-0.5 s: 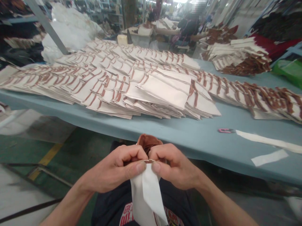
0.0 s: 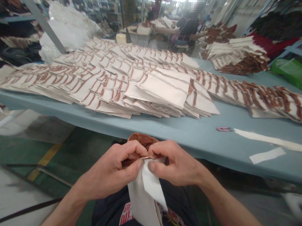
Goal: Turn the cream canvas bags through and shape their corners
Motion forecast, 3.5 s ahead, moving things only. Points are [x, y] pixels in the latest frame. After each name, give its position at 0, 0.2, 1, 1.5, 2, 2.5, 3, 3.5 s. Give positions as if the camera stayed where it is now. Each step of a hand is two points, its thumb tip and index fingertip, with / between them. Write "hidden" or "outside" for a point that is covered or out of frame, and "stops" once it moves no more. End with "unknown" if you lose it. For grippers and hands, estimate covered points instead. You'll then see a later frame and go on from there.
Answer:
cream canvas bag with brown lining: [141, 180] [141, 178] [145, 176] [143, 175] [150, 166] [156, 162] [155, 175] [146, 169]
white fabric strip: [153, 185] [153, 186] [156, 190] [155, 193] [157, 193] [149, 189] [140, 185] [144, 203]
left hand: [143, 161]/[145, 167] [137, 159]/[147, 162] [139, 165]/[145, 163] [140, 168]/[129, 178] [165, 164]/[138, 172] [158, 166]/[134, 169] [144, 154]/[131, 165] [142, 176]/[124, 190]
right hand: [153, 165]/[161, 167] [152, 165]/[160, 167] [156, 168]/[157, 173] [157, 168]/[157, 176] [157, 167]/[161, 175] [155, 164]/[162, 174] [153, 161]/[152, 172] [154, 167]/[160, 182]

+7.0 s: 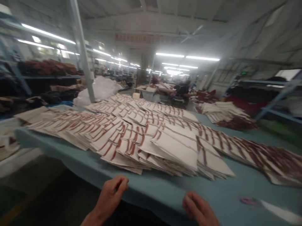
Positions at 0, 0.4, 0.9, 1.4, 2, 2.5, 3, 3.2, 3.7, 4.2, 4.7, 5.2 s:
cream canvas bag with brown lining: [176, 147] [176, 147] [177, 141] [175, 147] [176, 148] [231, 131] [286, 219] outside outside outside outside outside
left hand: [127, 180]/[125, 191] [159, 187]/[156, 199] [166, 165]/[167, 162] [178, 162]/[183, 155] [183, 164]/[180, 161] [168, 144]/[165, 140] [172, 141]/[169, 138] [179, 154]/[179, 161] outside/[193, 214] outside outside outside

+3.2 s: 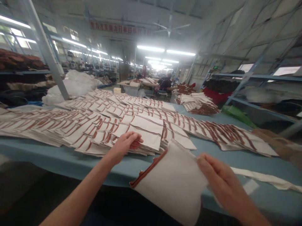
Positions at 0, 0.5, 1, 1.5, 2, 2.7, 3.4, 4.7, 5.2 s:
cream canvas bag with brown lining: [174, 182] [152, 191] [147, 205] [139, 203] [137, 212] [134, 213] [130, 216] [128, 210] [125, 223]
left hand: [139, 134]/[141, 140] [133, 180]/[140, 170] [136, 194]/[140, 190] [139, 204]/[141, 212] [134, 204]/[131, 216] [134, 198]/[132, 210] [132, 197]/[133, 211] [137, 197]/[135, 215] [133, 201]/[130, 221]
right hand: [198, 157]/[202, 175] [172, 184]/[170, 200] [160, 202]/[163, 210] [151, 214]/[156, 223] [135, 198]/[142, 206] [134, 199]/[140, 206] [134, 203]/[137, 209] [140, 204]/[139, 210] [127, 218]/[133, 187]

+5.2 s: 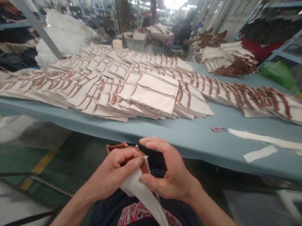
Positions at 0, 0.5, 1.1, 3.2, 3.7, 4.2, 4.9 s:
cream canvas bag with brown lining: [137, 178] [143, 177] [142, 177] hidden hidden [166, 160] [164, 172]
white fabric strip: [260, 154] [260, 154] [260, 154] [260, 154] [256, 148] [232, 140] [182, 145]
left hand: [144, 160]/[142, 174] [138, 152]/[133, 174] [138, 166]/[129, 180] unknown
right hand: [139, 175]/[144, 148] [140, 167]/[151, 173] [145, 163]/[146, 170] [219, 155]/[216, 155] [253, 149]/[258, 149] [233, 137]/[229, 141] [204, 144]/[198, 150]

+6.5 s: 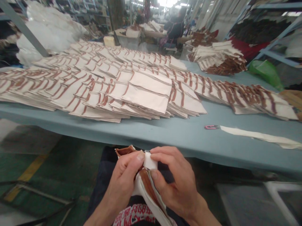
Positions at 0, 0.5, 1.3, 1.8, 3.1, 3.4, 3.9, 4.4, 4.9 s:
cream canvas bag with brown lining: [144, 182] [146, 185] [139, 191] [132, 166] [132, 170] [134, 167] [133, 163] [133, 164] [122, 159]
white fabric strip: [150, 161] [155, 158] [146, 170] [133, 171] [131, 176] [130, 174] [130, 173] [128, 173] [131, 161]
left hand: [145, 153]/[144, 173] [139, 149]/[151, 174] [141, 183]/[140, 193] [137, 155]/[137, 168] [140, 153]/[134, 167] [137, 152]/[139, 165] [141, 166]/[143, 159] [140, 161]/[142, 158] [135, 159]/[142, 157]
right hand: [154, 167]/[150, 160] [157, 159]/[153, 163] [146, 163]/[147, 174] [146, 164]/[143, 174] [142, 160]/[143, 169] [144, 159]/[143, 168] [144, 160]/[142, 169] [143, 158]/[141, 165] [141, 153]/[144, 162]

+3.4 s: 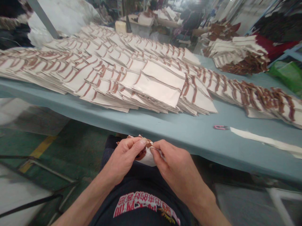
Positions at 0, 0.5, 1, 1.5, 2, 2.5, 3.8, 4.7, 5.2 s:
cream canvas bag with brown lining: [144, 154] [143, 150] [143, 151] [132, 145] [141, 151] [141, 153] [145, 170] [143, 169] [144, 172]
white fabric strip: [149, 158] [149, 156] [148, 157] [150, 148] [153, 155] [152, 160] [156, 187] [144, 193] [136, 187]
left hand: [149, 140]/[149, 153] [152, 153]/[152, 148] [150, 149]/[152, 147] [145, 147]/[151, 146] [146, 150]/[149, 150] [147, 154]/[150, 156] [142, 163]/[143, 167] [136, 163]/[137, 167] [137, 159]/[136, 166]
right hand: [155, 148]/[153, 157] [154, 149]/[152, 157] [154, 146]/[151, 153] [152, 142]/[153, 151] [150, 149]/[153, 146] [152, 151]/[153, 158] [146, 160]/[150, 163] [145, 161]/[150, 163] [147, 157]/[146, 159]

